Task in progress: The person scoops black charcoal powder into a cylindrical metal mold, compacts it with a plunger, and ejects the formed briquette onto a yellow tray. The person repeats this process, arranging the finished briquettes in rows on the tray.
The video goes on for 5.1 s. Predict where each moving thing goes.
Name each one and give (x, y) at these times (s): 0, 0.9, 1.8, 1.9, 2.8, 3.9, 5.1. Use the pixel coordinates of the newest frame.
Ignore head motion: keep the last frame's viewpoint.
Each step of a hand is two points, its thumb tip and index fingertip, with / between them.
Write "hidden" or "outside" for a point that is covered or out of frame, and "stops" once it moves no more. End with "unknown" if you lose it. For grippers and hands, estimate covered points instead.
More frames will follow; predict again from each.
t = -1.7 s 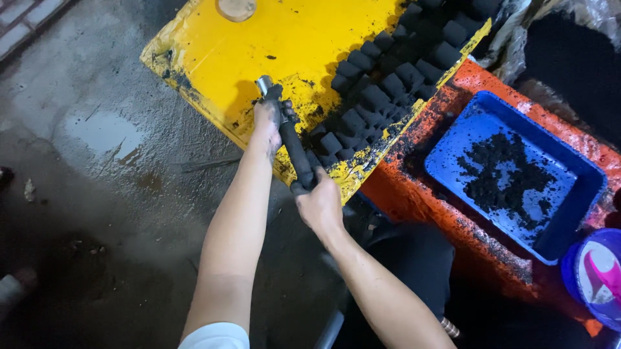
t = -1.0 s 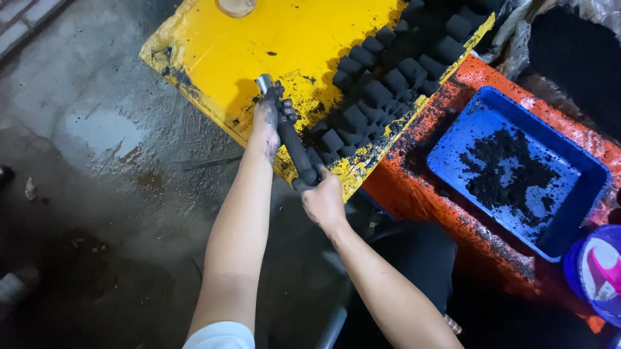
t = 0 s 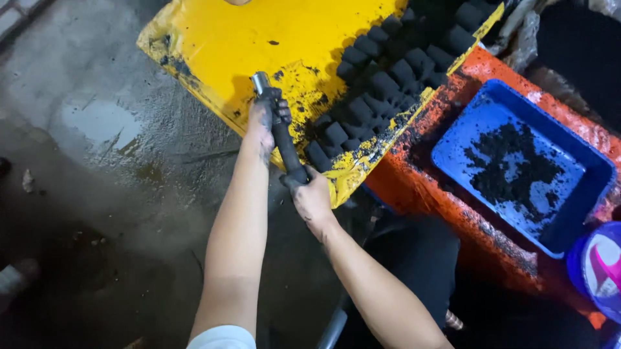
cylindrical metal mold: (266, 94) (268, 97) (265, 104) (269, 102) (270, 109) (281, 124) (283, 130)
black plunger rod: (287, 151) (286, 156) (283, 160) (285, 158) (285, 161) (295, 163) (288, 169)
left hand: (281, 92)/(277, 95) (281, 97)/(273, 104) (280, 107)/(278, 110) (280, 106)/(282, 108) (282, 112)/(282, 117) (296, 132)/(300, 133) (295, 146)/(284, 148)
right hand: (285, 178)/(292, 174) (278, 181)/(288, 180) (277, 182)/(278, 183) (276, 182)/(280, 182) (279, 182)/(282, 180) (280, 170)/(286, 168) (279, 177)/(279, 178)

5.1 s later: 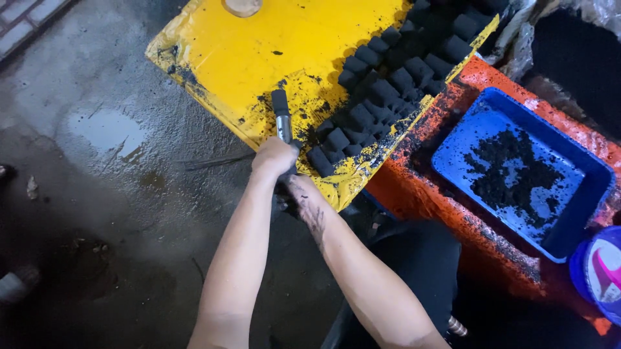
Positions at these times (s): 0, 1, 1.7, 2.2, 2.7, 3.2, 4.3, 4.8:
cylindrical metal mold: (285, 136) (434, 154) (534, 195) (525, 192) (531, 186) (524, 196) (500, 191) (515, 177)
black plunger rod: (289, 174) (423, 201) (527, 231) (534, 226) (543, 221) (540, 227) (537, 222) (580, 232)
left hand: (297, 151)/(286, 153) (457, 159)/(435, 151) (550, 197)/(550, 203) (541, 199)/(535, 199) (551, 190)/(544, 196) (540, 201)/(537, 207) (520, 197)/(518, 201) (535, 180)/(533, 181)
right hand: (281, 182)/(281, 184) (404, 213)/(408, 209) (511, 229)/(504, 229) (526, 228)/(531, 231) (535, 228)/(531, 225) (534, 236)/(525, 232) (536, 237)/(527, 237) (590, 273)/(591, 268)

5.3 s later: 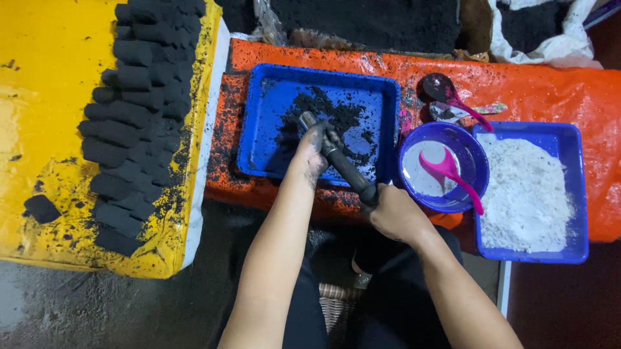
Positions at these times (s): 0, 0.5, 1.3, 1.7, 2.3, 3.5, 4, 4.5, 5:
cylindrical metal mold: (317, 132) (310, 131) (303, 136) (337, 134) (332, 137) (349, 143) (336, 144) (337, 131) (332, 129)
black plunger rod: (351, 174) (345, 170) (359, 159) (381, 146) (353, 140) (377, 122) stops
left hand: (330, 127)/(331, 128) (320, 125)/(317, 120) (305, 118)/(310, 128) (328, 114)/(343, 115) (320, 112)/(336, 113) (358, 159)/(347, 149) (315, 155)/(319, 134) (327, 139)/(307, 107) (320, 136)/(316, 129)
right hand: (369, 213)/(376, 200) (368, 211)/(376, 198) (373, 198)/(384, 189) (372, 179)/(381, 170) (363, 174)/(374, 163) (381, 149)/(389, 124) (333, 157)/(341, 145) (352, 141)/(347, 138) (351, 134)/(341, 135)

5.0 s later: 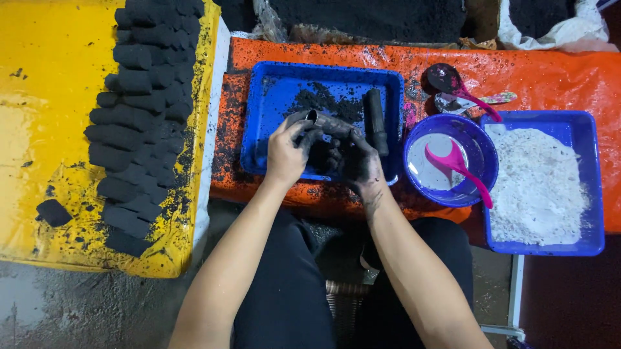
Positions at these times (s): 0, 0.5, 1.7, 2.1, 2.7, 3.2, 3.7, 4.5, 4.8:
cylindrical metal mold: (331, 125) (329, 129) (364, 107) (337, 120) (340, 113) (270, 103) (263, 102) stops
pile of charcoal powder: (323, 103) (323, 103) (323, 103) (323, 103) (323, 103) (323, 103) (318, 111) (308, 108) (299, 102)
left hand: (319, 132)/(314, 126) (313, 134)/(307, 127) (295, 104)/(295, 89) (265, 115)/(265, 97) (303, 123)/(303, 118) (283, 129)/(268, 118) (295, 153)/(291, 121) (303, 144)/(305, 113) (326, 147)/(301, 98)
right hand: (351, 130)/(341, 131) (346, 133)/(341, 138) (352, 120)/(355, 99) (324, 131)/(330, 113) (332, 105)/(350, 95) (332, 130)/(336, 117) (329, 158)/(323, 132) (339, 136)/(329, 121) (339, 114)/(339, 109)

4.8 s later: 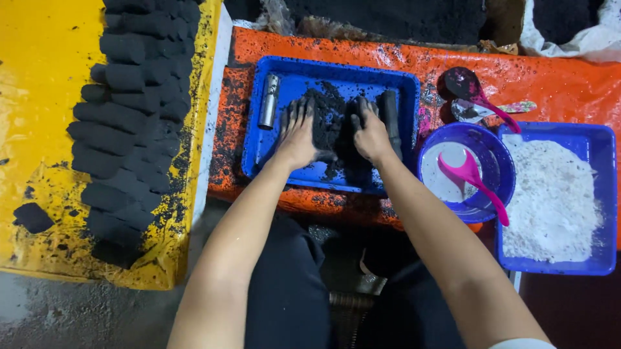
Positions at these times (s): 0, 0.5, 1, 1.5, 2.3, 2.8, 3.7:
pile of charcoal powder: (332, 121) (327, 125) (326, 122) (319, 127) (322, 136) (311, 125) (317, 127)
left hand: (340, 156)/(313, 100) (315, 139)/(323, 129) (310, 117)/(319, 113) (309, 170)/(302, 114) (314, 177)/(322, 118) (317, 142)/(311, 114) (305, 136)/(313, 104)
right hand: (355, 119)/(353, 113) (353, 155)/(331, 130) (350, 129)/(338, 109) (332, 128)/(326, 107) (328, 172)/(331, 124) (306, 156)/(306, 111) (335, 132)/(319, 107)

